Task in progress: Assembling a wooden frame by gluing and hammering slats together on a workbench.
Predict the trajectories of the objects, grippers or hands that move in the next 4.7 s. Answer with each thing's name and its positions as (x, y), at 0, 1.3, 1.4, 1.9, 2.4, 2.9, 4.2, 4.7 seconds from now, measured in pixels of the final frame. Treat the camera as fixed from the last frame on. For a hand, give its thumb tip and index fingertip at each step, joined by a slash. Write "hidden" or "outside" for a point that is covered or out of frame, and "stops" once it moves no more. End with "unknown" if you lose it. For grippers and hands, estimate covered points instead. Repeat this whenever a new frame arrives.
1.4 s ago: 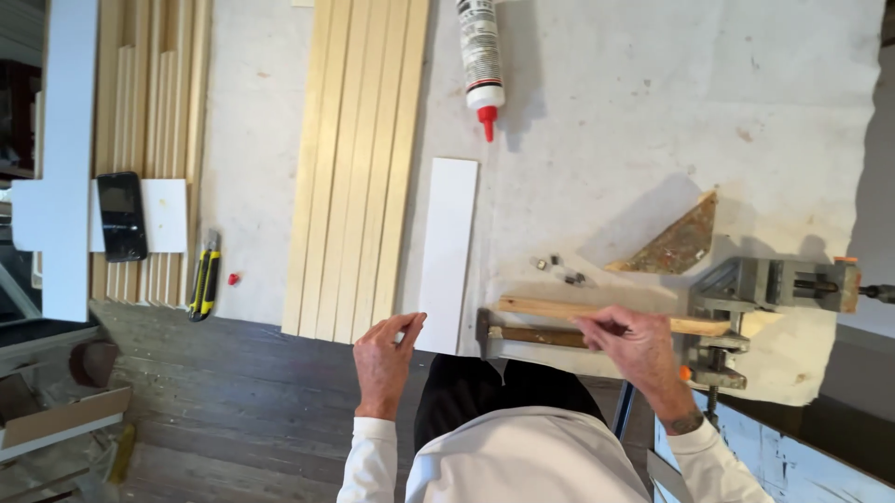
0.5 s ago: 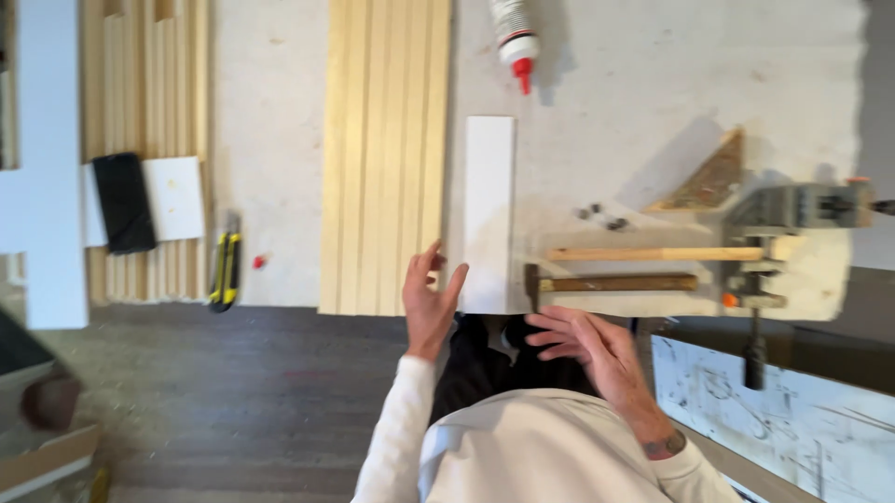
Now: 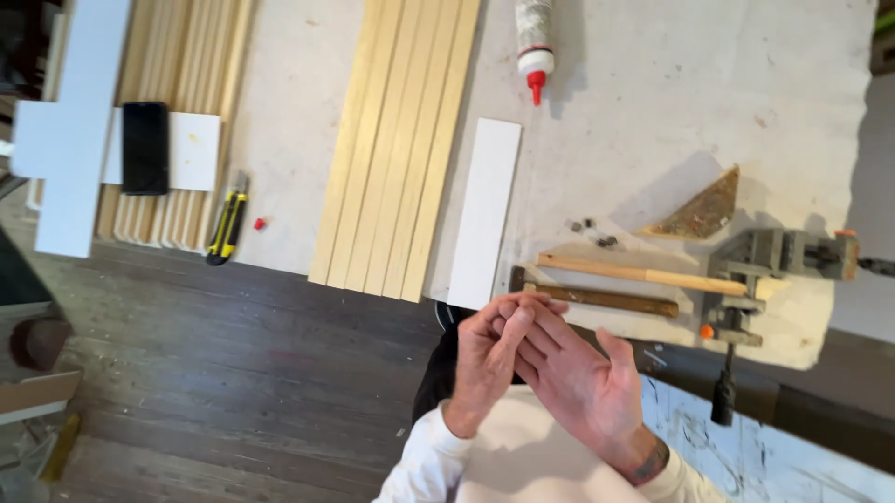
left hand: (529, 308)/(550, 302) (476, 364)/(510, 398) (478, 362)/(515, 386) (442, 410)/(472, 418) outside/(367, 482) outside unknown
right hand: (596, 330)/(522, 304) (600, 434)/(506, 353) (605, 424)/(507, 350) (549, 463)/(452, 390) outside/(346, 479) outside outside outside

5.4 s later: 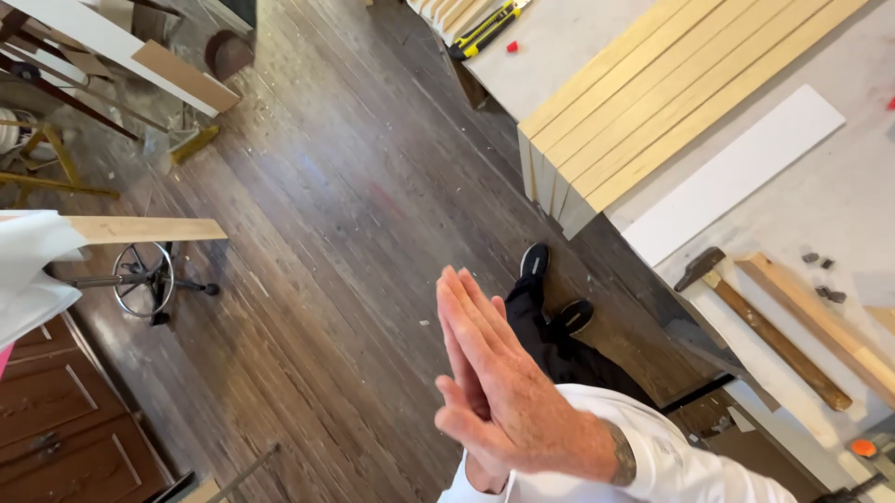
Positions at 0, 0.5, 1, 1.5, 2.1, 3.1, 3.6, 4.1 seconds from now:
L-shaped pale wooden slat frame piece: (741, 87) (741, 87) (741, 87) (741, 87) (741, 87) (741, 87) (757, 69) (775, 65)
left hand: (399, 447)/(429, 363) (387, 356)/(432, 286) (427, 463)/(458, 372) (451, 248)/(446, 192) (609, 232)/(599, 247) (625, 191)/(643, 169) (617, 204)/(637, 174) (620, 221)/(629, 192)
right hand: (434, 413)/(446, 291) (529, 407)/(502, 316) (457, 410)/(454, 290) (527, 330)/(506, 249) (680, 338)/(660, 384) (723, 266)/(699, 274) (688, 268)/(673, 271) (665, 280)/(653, 281)

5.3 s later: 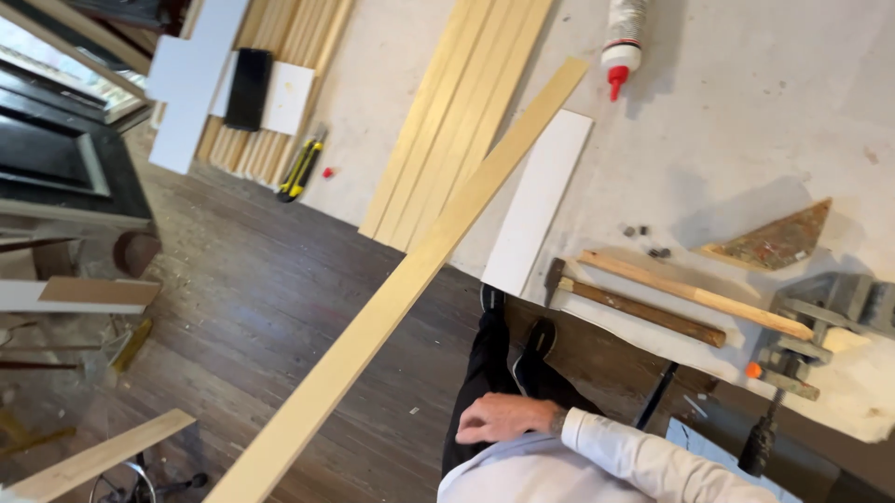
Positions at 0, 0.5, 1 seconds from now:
right hand: (456, 440)/(464, 442) outside/(341, 490) (398, 305)/(401, 280)

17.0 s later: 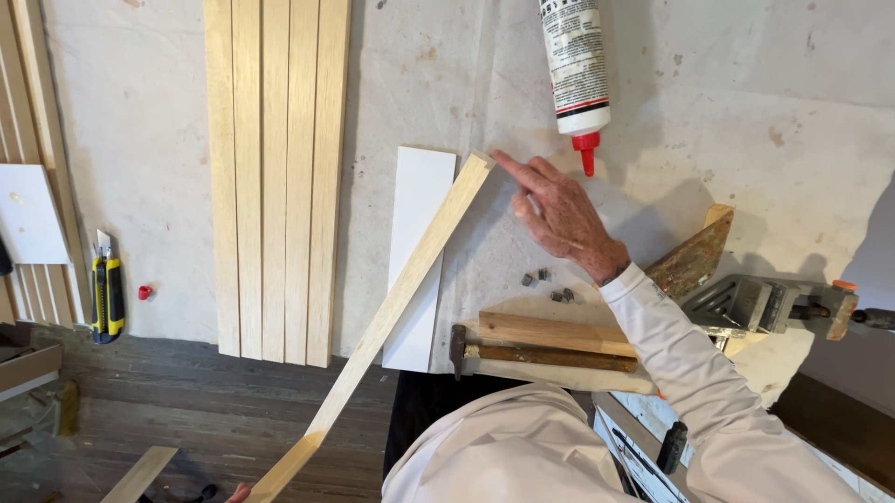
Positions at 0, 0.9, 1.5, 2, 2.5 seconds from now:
L-shaped pale wooden slat frame piece: hidden (341, 397) outside outside outside
right hand: (515, 202)/(493, 160) (501, 263)/(503, 254) outside outside unknown

